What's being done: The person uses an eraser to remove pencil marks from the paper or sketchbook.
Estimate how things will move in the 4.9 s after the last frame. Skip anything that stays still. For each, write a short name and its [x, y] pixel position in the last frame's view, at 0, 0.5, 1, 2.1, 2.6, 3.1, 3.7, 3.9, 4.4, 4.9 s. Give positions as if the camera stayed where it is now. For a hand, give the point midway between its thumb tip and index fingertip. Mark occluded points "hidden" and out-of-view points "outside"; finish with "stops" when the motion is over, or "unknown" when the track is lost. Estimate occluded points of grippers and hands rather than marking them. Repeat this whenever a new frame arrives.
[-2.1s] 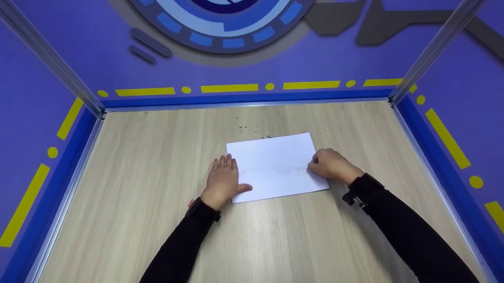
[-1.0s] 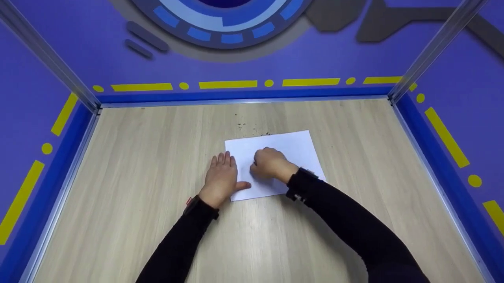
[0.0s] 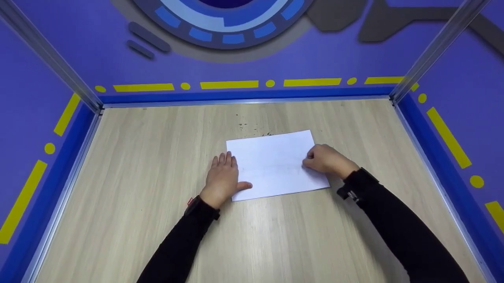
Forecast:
small dark eraser: [307, 159] [302, 162] [255, 163] [310, 159] [312, 161] [270, 164] [254, 171] [277, 165] [318, 162] [301, 162]
right hand: [313, 165] [308, 168] [261, 172] [315, 167] [319, 168] [277, 173] [260, 182] [282, 176] [325, 169] [305, 170]

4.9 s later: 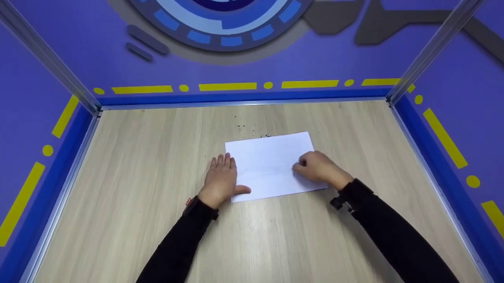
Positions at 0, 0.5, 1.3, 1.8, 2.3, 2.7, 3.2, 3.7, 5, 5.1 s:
small dark eraser: [299, 164] [252, 172] [310, 162] [306, 161] [293, 160] [259, 166] [272, 163] [306, 159] [255, 169] [256, 168]
right hand: [303, 171] [260, 181] [315, 169] [308, 168] [297, 167] [265, 176] [275, 171] [307, 168] [262, 178] [262, 178]

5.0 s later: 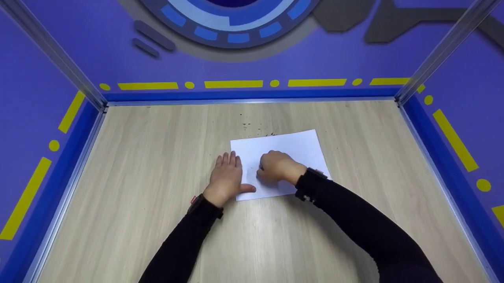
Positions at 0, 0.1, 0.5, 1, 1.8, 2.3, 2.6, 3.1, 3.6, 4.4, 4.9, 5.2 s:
small dark eraser: [261, 168] [261, 167] [285, 163] [314, 162] [268, 169] [265, 169] [296, 166] [322, 165] [291, 164] [283, 166] [322, 163] [325, 163]
right hand: [267, 177] [267, 177] [289, 174] [321, 169] [275, 179] [272, 180] [300, 176] [327, 173] [295, 173] [288, 174] [325, 171] [327, 171]

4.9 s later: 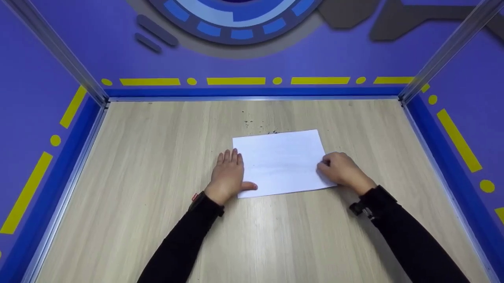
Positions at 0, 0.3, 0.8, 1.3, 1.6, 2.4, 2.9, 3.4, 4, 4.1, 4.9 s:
small dark eraser: [324, 162] [327, 162] [306, 162] [262, 168] [266, 166] [324, 162] [309, 159] [254, 163] [252, 157] [254, 153] [252, 171]
right hand: [327, 170] [329, 170] [306, 169] [269, 179] [272, 178] [328, 173] [312, 168] [260, 174] [257, 165] [259, 162] [255, 181]

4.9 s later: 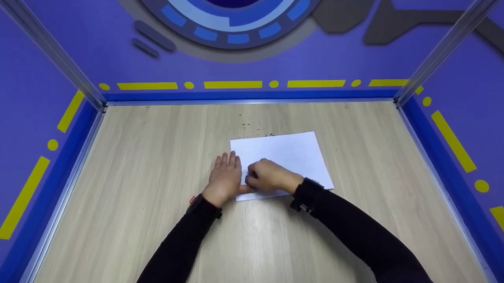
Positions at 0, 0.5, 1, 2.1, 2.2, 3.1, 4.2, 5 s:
small dark eraser: [250, 174] [251, 158] [247, 173] [244, 171] [243, 171] [281, 162] [253, 165] [318, 160]
right hand: [253, 184] [255, 166] [252, 181] [244, 177] [243, 176] [286, 171] [259, 173] [321, 168]

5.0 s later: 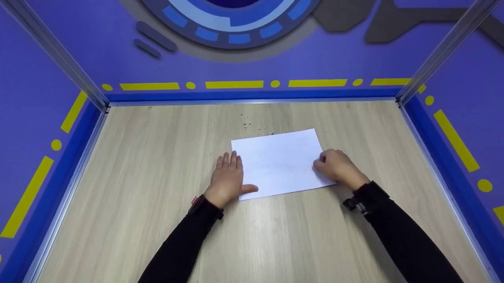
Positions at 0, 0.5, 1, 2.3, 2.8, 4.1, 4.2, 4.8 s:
small dark eraser: [320, 160] [271, 168] [266, 168] [295, 155] [267, 169] [292, 165] [275, 167] [300, 163]
right hand: [322, 168] [275, 176] [271, 178] [297, 163] [274, 176] [294, 172] [279, 175] [301, 172]

